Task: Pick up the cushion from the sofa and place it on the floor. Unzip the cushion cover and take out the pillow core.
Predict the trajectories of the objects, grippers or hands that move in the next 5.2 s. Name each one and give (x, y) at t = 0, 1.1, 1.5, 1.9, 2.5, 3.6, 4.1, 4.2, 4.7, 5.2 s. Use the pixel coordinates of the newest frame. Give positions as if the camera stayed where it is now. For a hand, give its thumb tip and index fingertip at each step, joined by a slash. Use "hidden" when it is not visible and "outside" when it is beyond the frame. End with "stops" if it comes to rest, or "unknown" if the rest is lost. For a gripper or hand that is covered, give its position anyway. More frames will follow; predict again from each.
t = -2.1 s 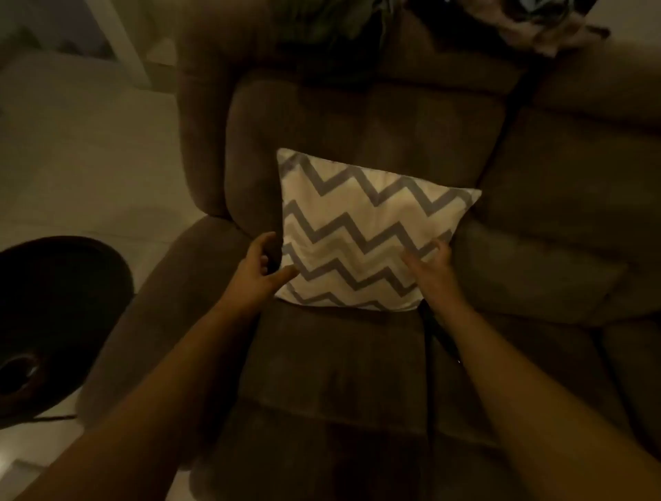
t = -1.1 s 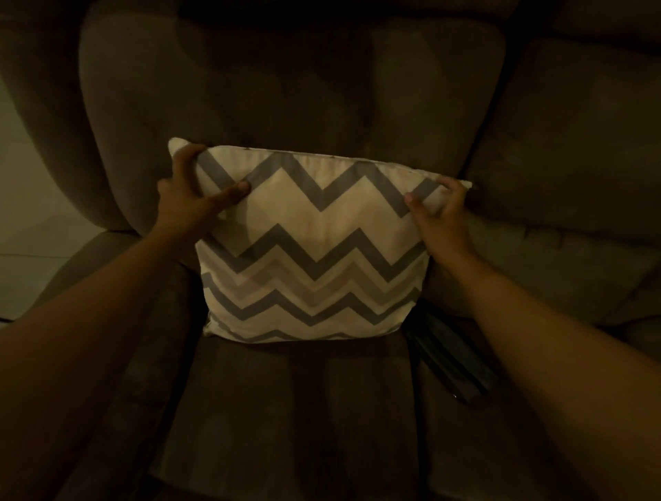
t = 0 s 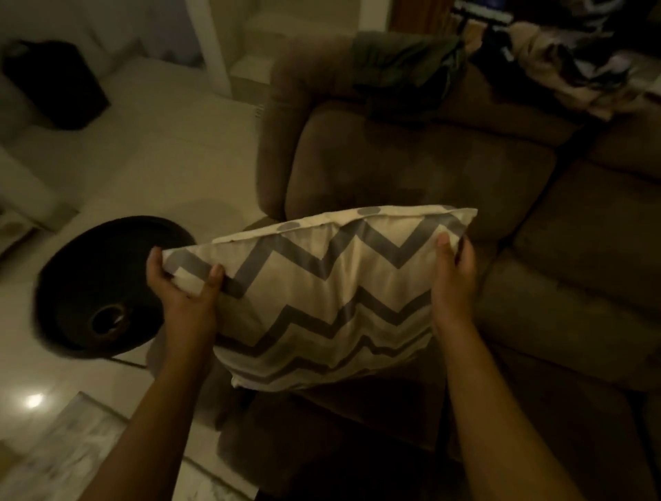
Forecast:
grey and white chevron cushion cover: (325, 294) outside outside outside outside outside outside outside outside outside
left hand: (219, 265)/(152, 249) outside outside outside outside outside outside outside outside outside
right hand: (444, 234)/(454, 226) outside outside outside outside outside outside outside outside outside

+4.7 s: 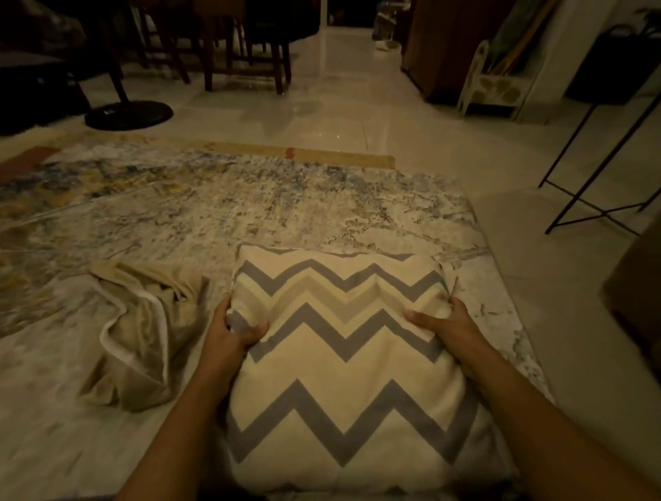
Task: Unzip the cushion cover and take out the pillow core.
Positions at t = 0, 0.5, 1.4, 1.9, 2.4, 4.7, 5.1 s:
grey and white chevron cushion cover: (346, 367) (364, 291) (365, 413) (353, 374) (372, 365) (475, 368) (472, 363)
left hand: (275, 319)/(240, 289) (259, 265)/(174, 211) (207, 252)/(216, 228) (133, 303)/(118, 282) (189, 293)/(188, 271) (506, 251)/(497, 148) (545, 220)/(550, 211)
right hand: (404, 307)/(445, 291) (507, 246)/(532, 224) (349, 229)/(332, 182) (456, 227)/(473, 186) (530, 260)/(531, 230) outside outside

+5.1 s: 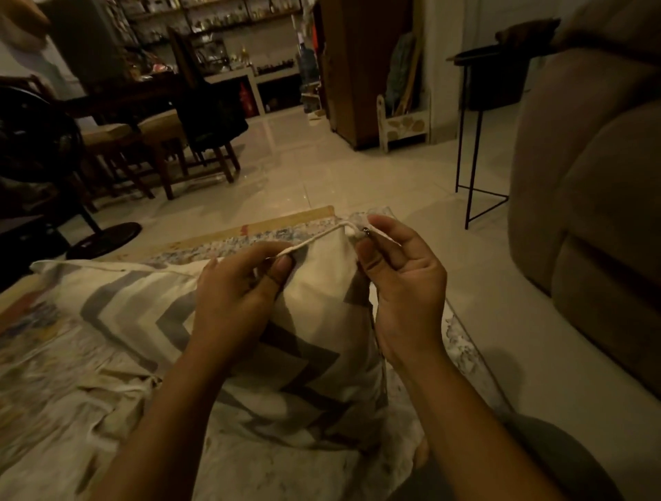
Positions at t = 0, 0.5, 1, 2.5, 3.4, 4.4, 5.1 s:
grey and white chevron cushion cover: (263, 341) (245, 350) (216, 354) (126, 434) (127, 414) (138, 396) (186, 397)
left hand: (288, 249)/(298, 241) (332, 231)/(326, 218) (219, 188)/(222, 175) outside/(54, 338) (7, 339)/outside outside (35, 345)/(50, 350)
right hand: (359, 243)/(366, 223) (354, 243)/(352, 230) (273, 316)/(286, 284) outside outside (69, 301)/(40, 316) (217, 259)/(172, 270)

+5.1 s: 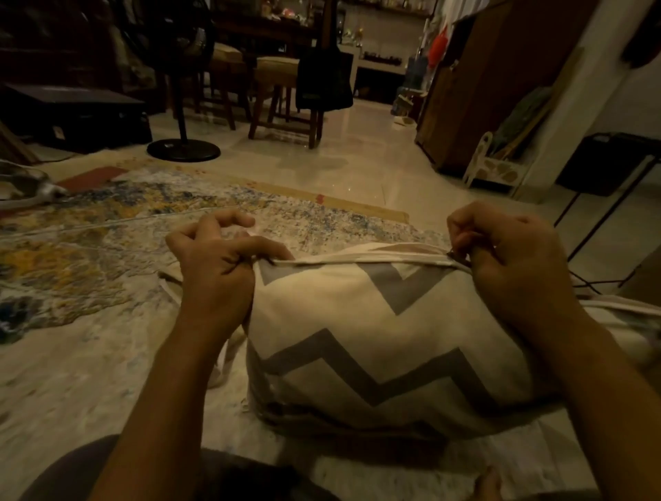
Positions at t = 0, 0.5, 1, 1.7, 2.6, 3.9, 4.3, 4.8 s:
grey and white chevron cushion cover: (403, 343) (421, 346) (422, 362) (421, 337) (431, 352) (387, 352) (341, 355) (380, 405)
plain white pillow core: hidden hidden hidden hidden (570, 284) (469, 287) (460, 281) (439, 323)
left hand: (255, 234)/(288, 247) (332, 257)/(320, 242) (497, 277)/(500, 257) (435, 253)/(446, 230) (566, 274)/(549, 277) (540, 251)/(517, 225) (501, 195)/(504, 199) (486, 275)/(452, 248)
right hand: (469, 237)/(443, 230) (521, 238)/(491, 235) (564, 254)/(531, 252) (644, 282)/(652, 280) (584, 323)/(622, 260) (524, 279)/(540, 253) (484, 322)/(474, 309) (526, 273)/(542, 258)

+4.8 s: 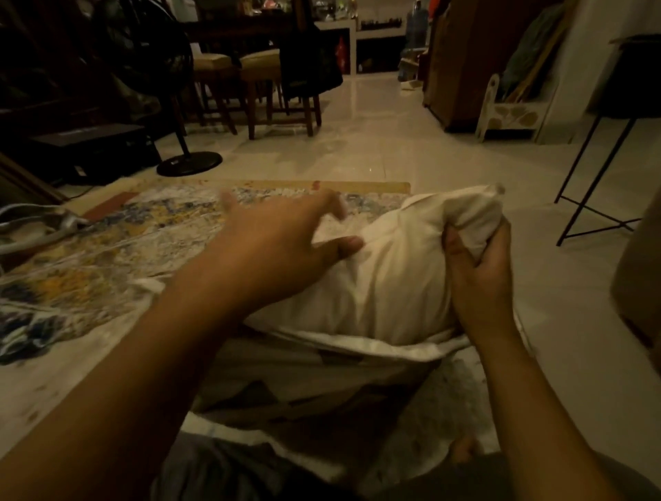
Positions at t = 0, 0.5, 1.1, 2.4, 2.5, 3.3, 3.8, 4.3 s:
grey and white chevron cushion cover: (310, 377) (276, 413) (265, 368) (312, 331) (312, 332) (320, 309) (334, 316) (352, 331)
plain white pillow core: (372, 289) (326, 319) (345, 284) (345, 247) (349, 246) (375, 231) (379, 244) (375, 248)
left hand: (365, 231)/(347, 209) (205, 294)/(210, 282) (185, 259)/(185, 235) (250, 300)/(242, 274) (247, 297)/(244, 274) (244, 290)/(245, 279) (266, 308)/(272, 287) (256, 339)/(266, 328)
right hand: (448, 223)/(480, 203) (384, 268)/(355, 252) (250, 261)/(261, 251) (271, 206)/(284, 185) (281, 203)/(292, 181) (333, 181)/(342, 160) (325, 192)/(333, 172) (363, 168)/(369, 148)

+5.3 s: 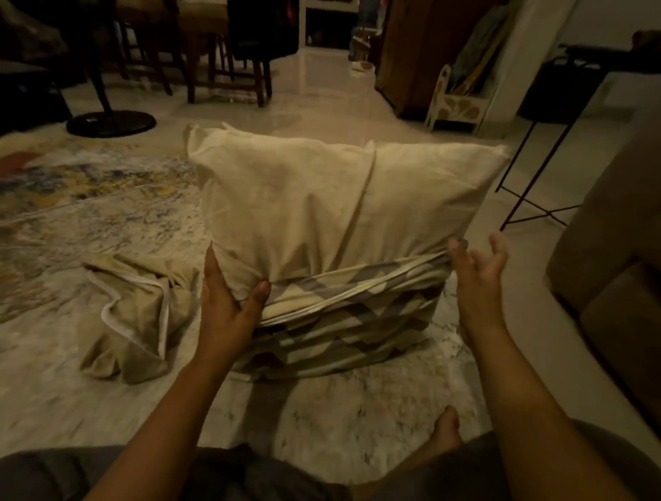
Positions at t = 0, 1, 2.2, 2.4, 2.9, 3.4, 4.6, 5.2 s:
grey and white chevron cushion cover: (341, 320) (343, 316) (306, 338) (302, 338) (307, 316) (305, 312) (297, 330) (290, 325)
plain white pillow core: (341, 222) (317, 218) (277, 218) (273, 209) (327, 248) (324, 256) (322, 277) (325, 282)
left hand: (266, 280)/(214, 239) (421, 192)/(437, 146) (312, 159)/(311, 110) (292, 127)/(280, 80) (326, 281)/(326, 252) (272, 289)/(249, 260) (229, 319)/(233, 314) (224, 306)/(200, 294)
right hand: (449, 240)/(482, 231) (421, 251)/(424, 232) (410, 289)/(397, 286) (406, 295)/(387, 283) (385, 297)/(386, 296) (390, 292)/(391, 295) (399, 339)/(404, 347) (373, 335)/(409, 301)

